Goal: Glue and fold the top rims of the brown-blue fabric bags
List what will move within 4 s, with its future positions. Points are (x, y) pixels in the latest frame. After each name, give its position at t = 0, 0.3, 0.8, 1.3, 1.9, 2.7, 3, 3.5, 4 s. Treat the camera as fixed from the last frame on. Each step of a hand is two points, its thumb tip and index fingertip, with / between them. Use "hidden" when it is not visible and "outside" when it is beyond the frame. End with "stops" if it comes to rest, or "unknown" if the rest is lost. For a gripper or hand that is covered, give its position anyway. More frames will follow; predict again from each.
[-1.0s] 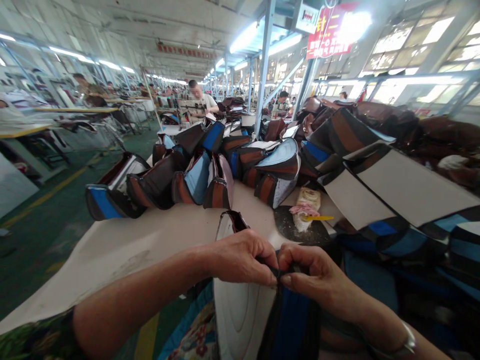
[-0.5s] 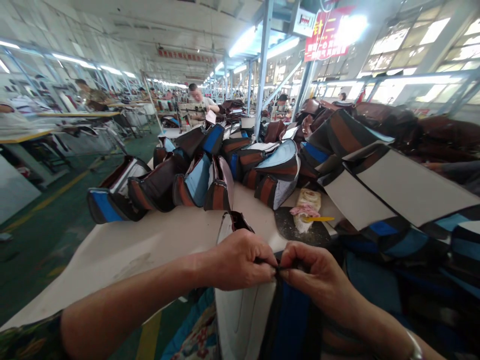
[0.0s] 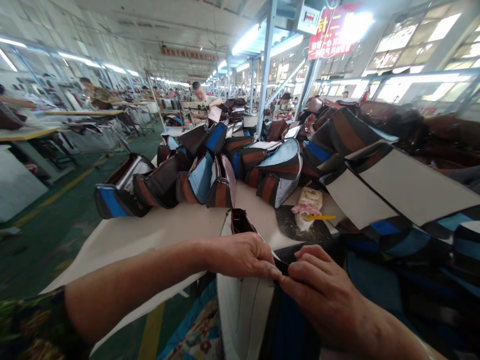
dark fabric bag with blue and brown stripes and white side: (266, 305) (273, 311) (274, 301) (229, 309) (233, 304) (236, 300) (234, 301) (237, 310) (238, 308)
left hand: (284, 281)/(266, 287) (285, 292)/(277, 301) (256, 263)/(254, 270) (234, 296)/(238, 276) (242, 282)/(244, 276) (239, 275)/(243, 278) (236, 274)/(243, 278) (248, 284)/(243, 290) (237, 251)/(238, 268)
right hand: (295, 287)/(282, 292) (301, 270)/(300, 286) (274, 263)/(282, 270) (247, 291)/(247, 274) (252, 262)/(255, 270) (254, 269)/(255, 273) (257, 274)/(250, 280) (260, 263)/(253, 269) (259, 275)/(272, 291)

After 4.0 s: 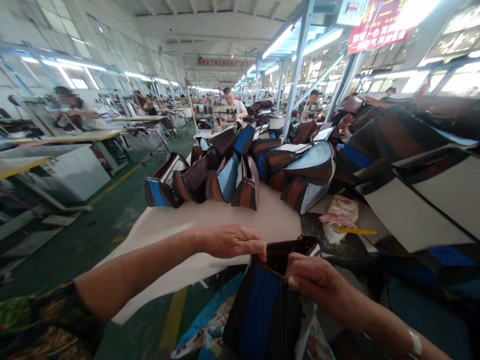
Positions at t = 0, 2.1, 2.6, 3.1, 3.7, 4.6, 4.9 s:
dark fabric bag with blue and brown stripes and white side: (269, 305) (260, 249) (242, 252) (242, 274) (278, 280) (286, 282) (276, 286)
left hand: (270, 249)/(267, 266) (250, 255)/(250, 247) (316, 250)/(312, 247) (266, 215)/(273, 246) (297, 257)/(289, 251) (298, 253)/(304, 257) (304, 248)/(291, 264)

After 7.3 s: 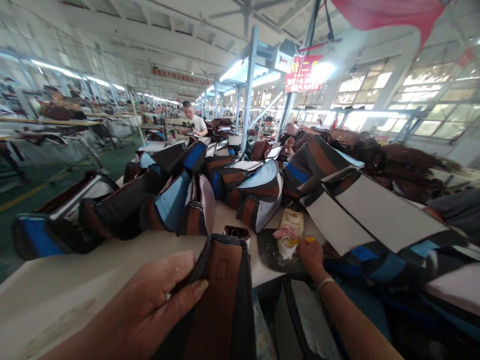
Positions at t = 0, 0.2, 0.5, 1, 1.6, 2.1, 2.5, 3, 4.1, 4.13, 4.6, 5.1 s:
dark fabric bag with blue and brown stripes and white side: hidden (225, 293) (224, 293) (230, 300) (237, 323) (241, 323) (244, 325) (236, 319) (188, 329) (186, 331) (175, 321) (154, 319)
yellow-handled glue brush: hidden (299, 243) (299, 257) (293, 253) (276, 241) (300, 247) (318, 258) (277, 272) (291, 237) (286, 238) (249, 245) hidden

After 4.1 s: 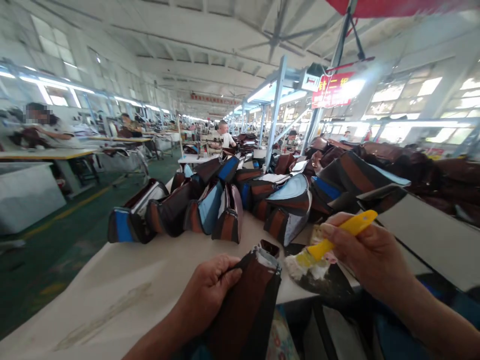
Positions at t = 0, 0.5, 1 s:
dark fabric bag with blue and brown stripes and white side: (249, 303) (239, 295) (226, 289)
yellow-handled glue brush: (332, 240) (299, 242) hidden
left hand: (242, 270)/(248, 275) (213, 263)/(218, 269) (219, 281)/(225, 264)
right hand: (323, 227)/(326, 240) (307, 222)/(305, 235) unknown

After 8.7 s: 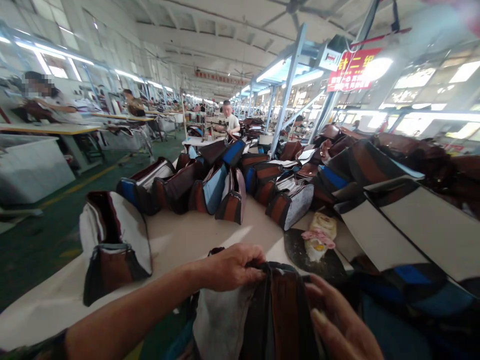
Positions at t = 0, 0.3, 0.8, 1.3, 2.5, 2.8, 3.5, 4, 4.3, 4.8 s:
dark fabric bag with brown stripe and light blue side: (259, 312) (261, 303) (258, 297) (257, 297) (251, 305) (271, 312) (270, 300) (228, 303) (222, 307) (222, 306)
left hand: (266, 279)/(261, 274) (275, 284)/(269, 278) (270, 280)/(266, 276) (265, 280)/(264, 276) (271, 285)/(258, 293) (266, 287)/(261, 294) (264, 266)/(254, 268) (260, 282)/(244, 277) (252, 282)/(243, 276) (245, 280)/(244, 278)

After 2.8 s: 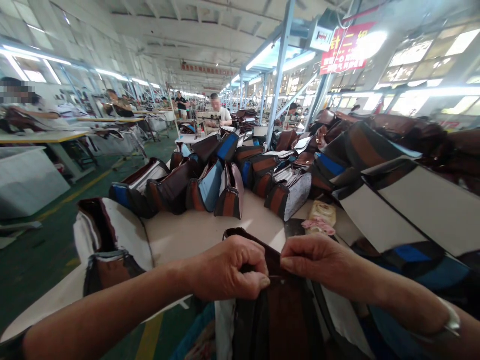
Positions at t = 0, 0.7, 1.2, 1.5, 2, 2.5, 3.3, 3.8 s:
dark fabric bag with brown stripe and light blue side: (270, 310) (268, 300) (224, 307) (218, 311) (219, 309) (225, 309) (230, 314) (234, 311)
left hand: (264, 285)/(259, 292) (261, 264)/(250, 267) (255, 283)/(240, 277) (248, 282)/(240, 276) (242, 280)/(241, 277) (235, 276)/(242, 281) (253, 285)/(243, 292) (252, 245)/(245, 283)
right hand: (282, 262)/(288, 278) (284, 250)/(290, 270) (251, 278)/(264, 272) (250, 282)/(257, 274) (249, 271)/(255, 272) (254, 270)/(253, 273) (260, 266)/(263, 281) (259, 268)/(274, 289)

